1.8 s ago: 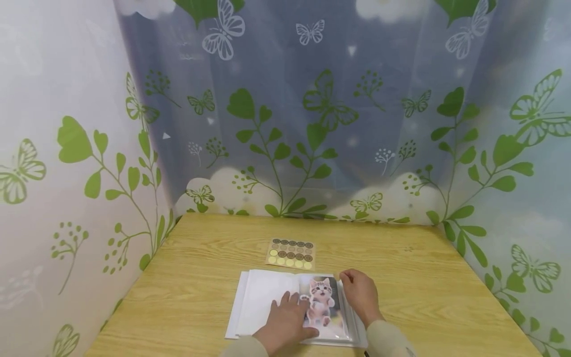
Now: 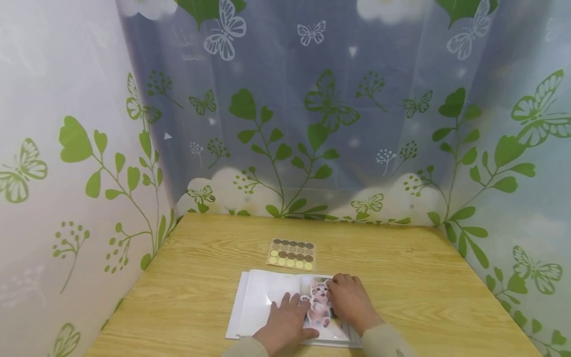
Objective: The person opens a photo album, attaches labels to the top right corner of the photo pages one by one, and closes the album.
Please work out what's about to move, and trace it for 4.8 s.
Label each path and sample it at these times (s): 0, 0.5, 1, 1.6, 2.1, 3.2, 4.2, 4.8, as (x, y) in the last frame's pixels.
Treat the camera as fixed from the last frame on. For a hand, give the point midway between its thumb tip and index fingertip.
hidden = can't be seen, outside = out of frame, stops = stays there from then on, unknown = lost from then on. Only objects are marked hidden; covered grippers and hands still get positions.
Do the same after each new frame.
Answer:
right hand: (325, 282) (324, 285) (321, 283) (316, 285) (314, 289) (323, 288) (325, 285) (321, 284)

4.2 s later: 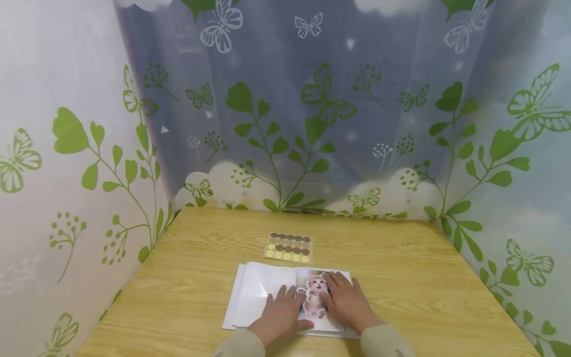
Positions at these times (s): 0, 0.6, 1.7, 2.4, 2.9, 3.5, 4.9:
left hand: (308, 302) (307, 302) (307, 302) (314, 306) (319, 311) (319, 310) (313, 298)
right hand: (321, 278) (317, 277) (324, 279) (328, 277) (323, 279) (337, 274) (333, 282)

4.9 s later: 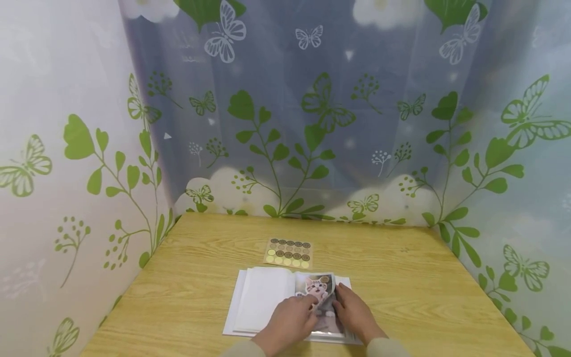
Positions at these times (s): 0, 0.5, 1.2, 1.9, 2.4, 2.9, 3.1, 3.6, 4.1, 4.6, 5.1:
left hand: (314, 302) (315, 291) (299, 289) (263, 296) (255, 308) (250, 314) (242, 309) (238, 287) (244, 263) (259, 241) (266, 242)
right hand: (334, 287) (333, 288) (333, 288) (336, 289) (339, 290) (339, 290) (339, 289) (344, 285) (336, 270) (322, 256) (314, 251)

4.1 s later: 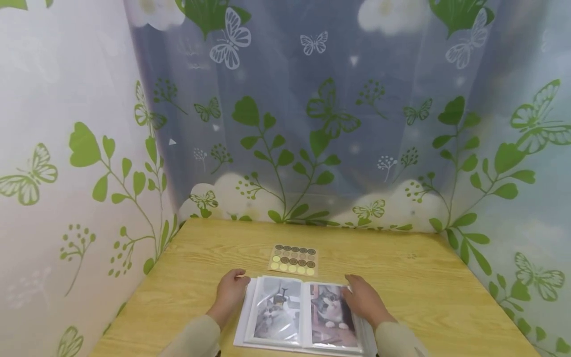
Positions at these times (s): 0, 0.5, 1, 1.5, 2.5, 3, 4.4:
left hand: (249, 269) (264, 247) (271, 248) (275, 257) stops
right hand: (342, 277) (328, 262) (319, 257) (313, 265) (310, 272) (307, 267) (313, 264)

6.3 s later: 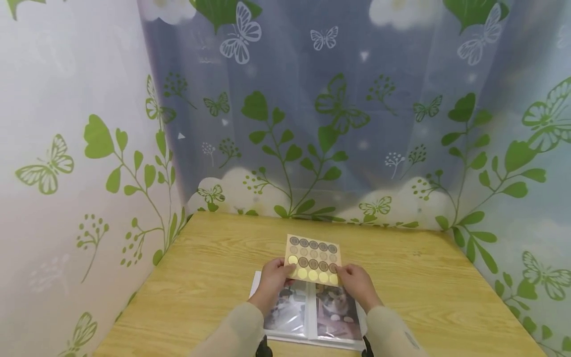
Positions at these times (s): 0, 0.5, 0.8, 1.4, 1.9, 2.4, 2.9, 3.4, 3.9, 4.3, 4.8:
sheet of round stickers: (312, 260) (306, 269) (306, 270) (307, 272) (307, 276) (308, 276) (309, 275) (299, 271) (273, 259) (243, 255) (233, 261)
round brown sticker: (303, 262) (303, 262) (316, 274) (316, 277) (318, 278) (318, 278) (323, 275) (325, 275) (330, 279) stops
left hand: (295, 260) (298, 268) (300, 272) (301, 273) (302, 274) (302, 276) (300, 275) (285, 266) (261, 256) (233, 253) (217, 257)
right hand: (337, 266) (316, 265) (305, 272) (305, 274) (305, 275) (310, 275) (318, 269) (323, 268) (328, 271) stops

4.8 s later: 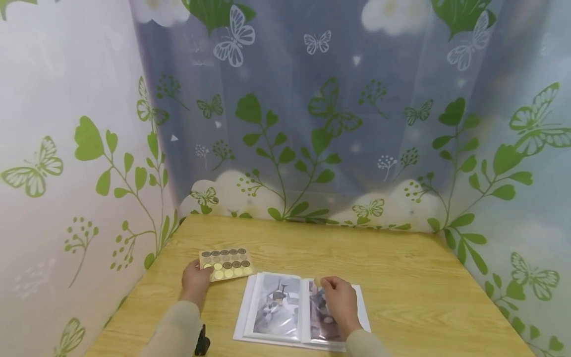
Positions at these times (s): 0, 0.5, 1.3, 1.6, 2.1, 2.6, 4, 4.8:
round brown sticker: (318, 282) (317, 283) (315, 281) (309, 279) (303, 277) (299, 275) hidden hidden
left hand: (210, 260) (225, 259) (280, 285) (283, 300) stops
right hand: (321, 275) (320, 276) (318, 274) (312, 272) (306, 269) (301, 269) (291, 280) (287, 284)

